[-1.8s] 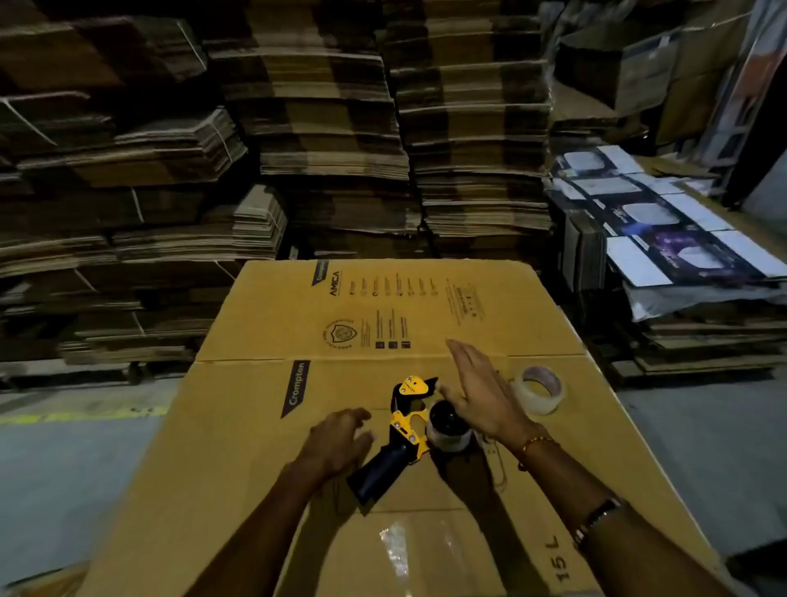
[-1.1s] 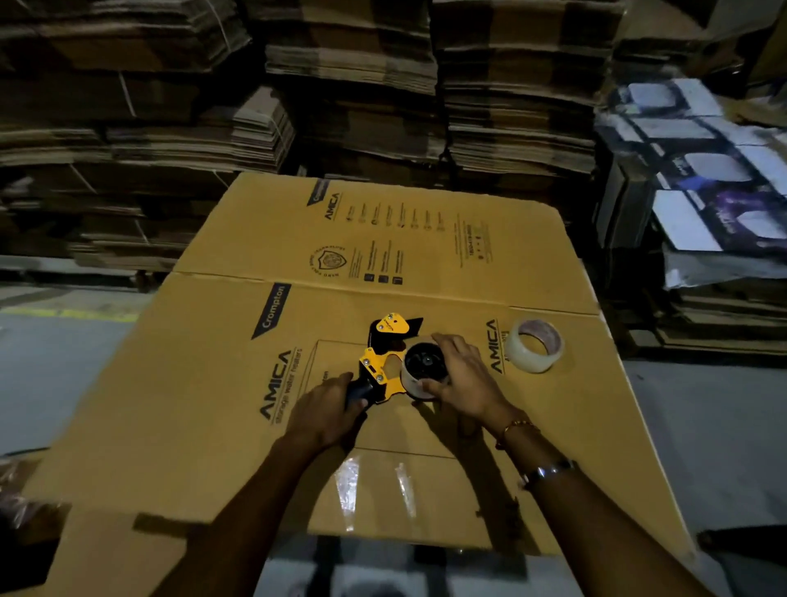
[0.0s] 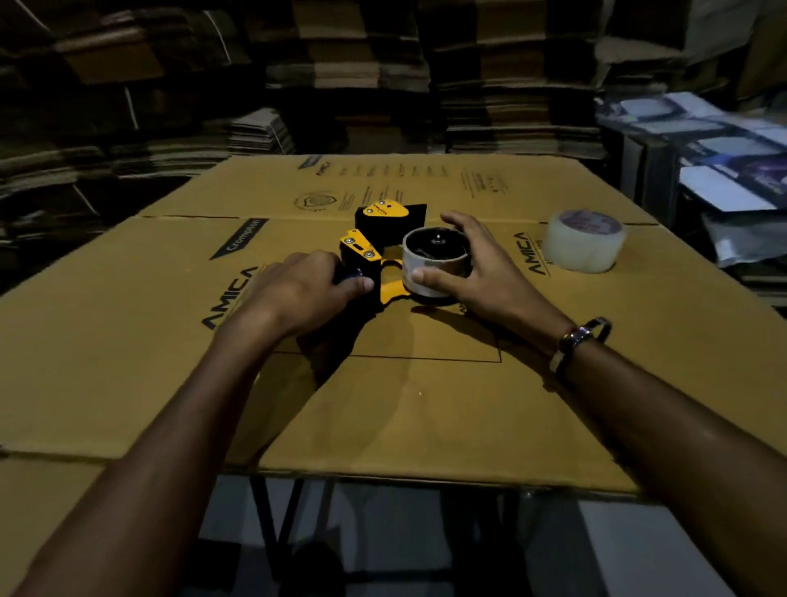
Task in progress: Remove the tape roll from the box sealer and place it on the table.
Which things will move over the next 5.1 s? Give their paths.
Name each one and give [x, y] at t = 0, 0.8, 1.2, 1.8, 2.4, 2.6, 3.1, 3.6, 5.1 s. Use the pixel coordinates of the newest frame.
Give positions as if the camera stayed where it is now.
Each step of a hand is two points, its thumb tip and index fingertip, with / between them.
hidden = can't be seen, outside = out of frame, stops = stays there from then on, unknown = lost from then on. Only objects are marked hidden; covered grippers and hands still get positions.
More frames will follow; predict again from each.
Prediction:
yellow and black tape dispenser: [379, 259] [435, 296] [463, 316] [459, 318] [424, 335] [392, 330] [355, 333] [361, 330] [373, 324]
thin used tape roll: [435, 261] [482, 309] [511, 347] [499, 359] [490, 362] [459, 335] [434, 322] [443, 329] [440, 330]
left hand: [371, 277]/[344, 288] [400, 359]/[372, 323] [432, 396]/[422, 370] [433, 404]/[417, 376] [386, 401]/[377, 373] [376, 400]/[374, 379] [356, 402]/[349, 396] [336, 361]/[308, 311] [372, 373]/[376, 346]
right hand: [417, 270]/[444, 211] [459, 347]/[496, 271] [521, 315]/[508, 302] [455, 373]/[456, 332] [497, 318]/[513, 238] [507, 318]/[540, 253] [408, 369]/[470, 268] [408, 362]/[457, 286] [408, 379]/[451, 284]

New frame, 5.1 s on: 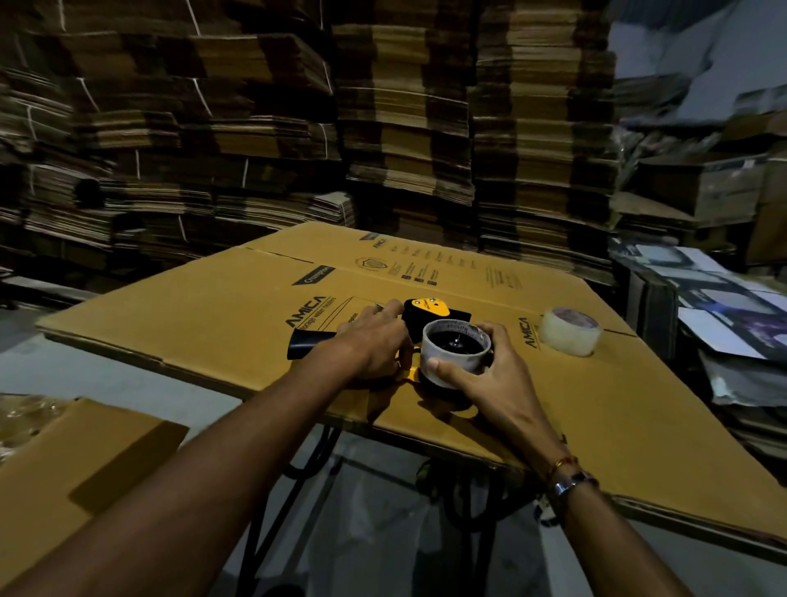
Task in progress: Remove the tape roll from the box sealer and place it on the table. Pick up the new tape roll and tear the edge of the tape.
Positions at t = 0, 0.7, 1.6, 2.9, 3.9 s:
yellow and black tape dispenser: [409, 341] [413, 342] [412, 345] [406, 333] [401, 318]
thin used tape roll: [454, 352] [457, 350] [478, 324] [643, 396] [636, 397]
left hand: [401, 373]/[406, 359] [400, 373]/[404, 357] [399, 375]/[406, 358] [412, 357]/[383, 294] [460, 355]/[459, 336]
right hand: [432, 364]/[466, 324] [435, 359]/[472, 318] [471, 323]/[493, 307] [613, 397]/[655, 371] [565, 340]/[561, 312]

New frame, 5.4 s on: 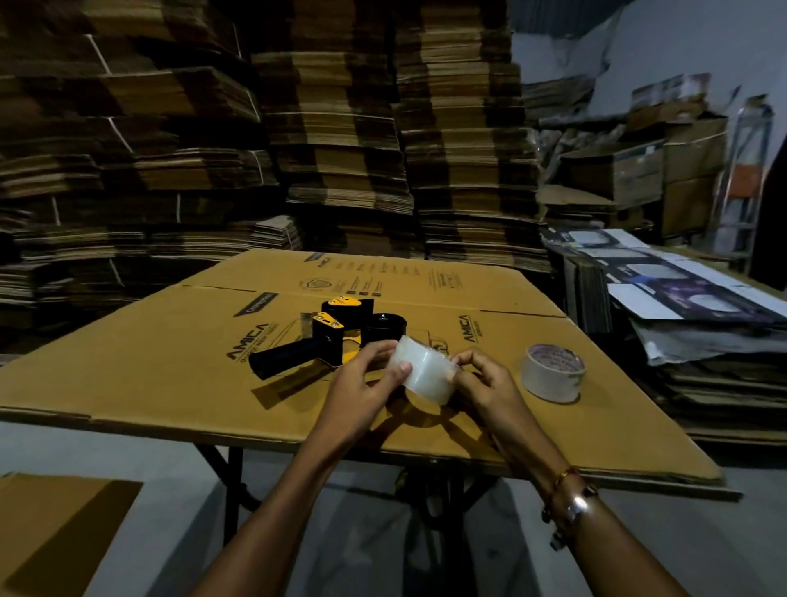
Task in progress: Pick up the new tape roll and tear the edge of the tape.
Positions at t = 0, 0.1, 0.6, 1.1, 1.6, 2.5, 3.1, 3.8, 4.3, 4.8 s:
full clear tape roll: [424, 370] [424, 370] [442, 359] [406, 373] [411, 374] [415, 375] [416, 365] [429, 365] [422, 362] [447, 347]
left hand: [405, 359]/[401, 340] [408, 363]/[401, 339] [415, 375]/[417, 352] [413, 378]/[410, 372] [410, 377]/[414, 362] [417, 378]/[410, 372] [411, 375]/[405, 369] [432, 385]/[424, 369] [416, 369]/[418, 365] [417, 367]/[413, 354]
right hand: [447, 370]/[449, 376] [449, 370]/[449, 376] [477, 339]/[462, 335] [452, 367]/[447, 365] [430, 389]/[433, 392] [448, 370]/[444, 368] [451, 364]/[450, 368] [473, 345]/[470, 347] [431, 369]/[428, 356] [447, 368]/[447, 346]

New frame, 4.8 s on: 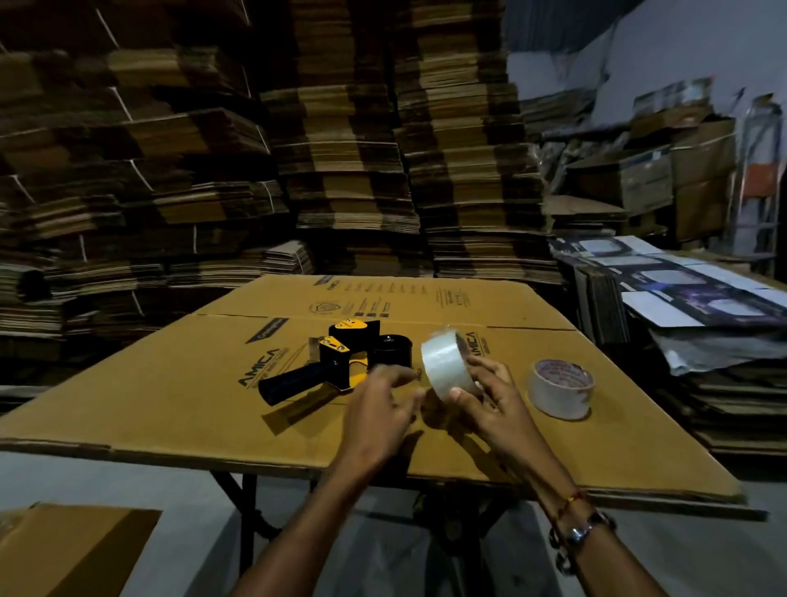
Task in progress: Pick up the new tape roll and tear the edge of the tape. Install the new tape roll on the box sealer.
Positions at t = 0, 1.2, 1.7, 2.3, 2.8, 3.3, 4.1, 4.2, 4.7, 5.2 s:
yellow and black tape dispenser: [343, 358] [340, 399] [355, 387] [378, 374] [377, 376] [376, 376] [377, 375] [377, 374] [378, 373] [367, 392]
full clear tape roll: [450, 367] [458, 408] [475, 395] [437, 384] [422, 386] [422, 385] [421, 385] [421, 385] [419, 381] [400, 365]
left hand: [421, 388]/[417, 375] [348, 419]/[319, 363] [349, 423]/[336, 346] [375, 398]/[356, 332] [379, 402]/[356, 329] [387, 399]/[353, 327] [387, 398]/[357, 327] [387, 398]/[357, 326] [386, 405]/[358, 332] [428, 405]/[368, 360]
right hand: [452, 388]/[451, 366] [442, 433]/[470, 369] [460, 425]/[489, 360] [434, 426]/[444, 323] [409, 419]/[403, 326] [407, 414]/[401, 361] [400, 409]/[399, 364] [400, 408]/[399, 364] [396, 390]/[401, 336] [419, 379]/[405, 386]

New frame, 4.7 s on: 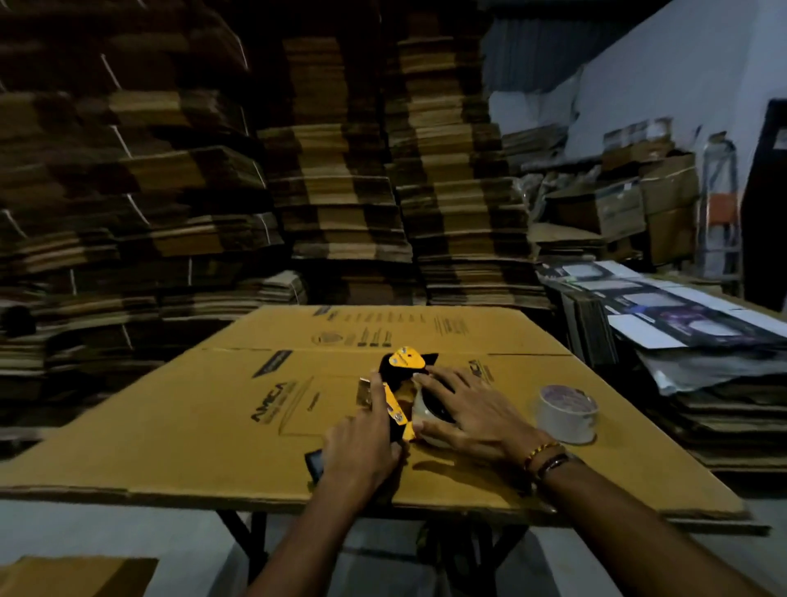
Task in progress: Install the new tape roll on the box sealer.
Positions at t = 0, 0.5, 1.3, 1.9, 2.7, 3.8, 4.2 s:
yellow and black tape dispenser: [396, 405] [388, 425] [454, 435] [465, 437] [453, 438] stops
full clear tape roll: [435, 412] [416, 397] [428, 399] stops
left hand: [402, 437]/[374, 365] [447, 436]/[384, 393] [391, 377]/[394, 375] [418, 398]/[415, 388] [419, 400]/[412, 391] [452, 453]/[438, 411] [454, 445]/[442, 419]
right hand: [415, 422]/[415, 368] [436, 410]/[421, 417] [501, 412]/[479, 389] [481, 374]/[471, 367] [457, 409]/[458, 415] [443, 423]/[454, 420] [444, 416]/[448, 413]

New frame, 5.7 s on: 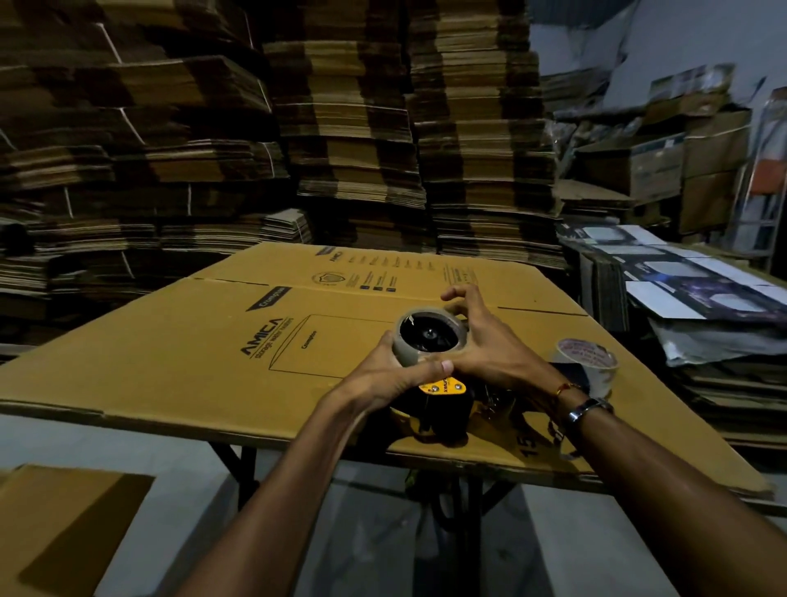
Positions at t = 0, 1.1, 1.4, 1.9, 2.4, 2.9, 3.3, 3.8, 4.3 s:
full clear tape roll: [429, 337] [444, 292] [434, 306] [426, 329] [430, 336] [427, 350] stops
left hand: [451, 364]/[418, 331] [408, 297]/[413, 286] [397, 292]/[406, 298] [391, 303]/[402, 325] [406, 300]/[412, 328] [404, 332]/[414, 347] [424, 313]/[417, 317] [465, 369]/[441, 343] [474, 392]/[440, 342]
right hand: [421, 362]/[440, 297] [489, 253]/[445, 294] [471, 274]/[453, 287] [451, 320]/[454, 302] [452, 327]/[456, 298] [443, 355]/[447, 332] [462, 319]/[455, 322] [450, 365]/[459, 327] [463, 359]/[463, 323]

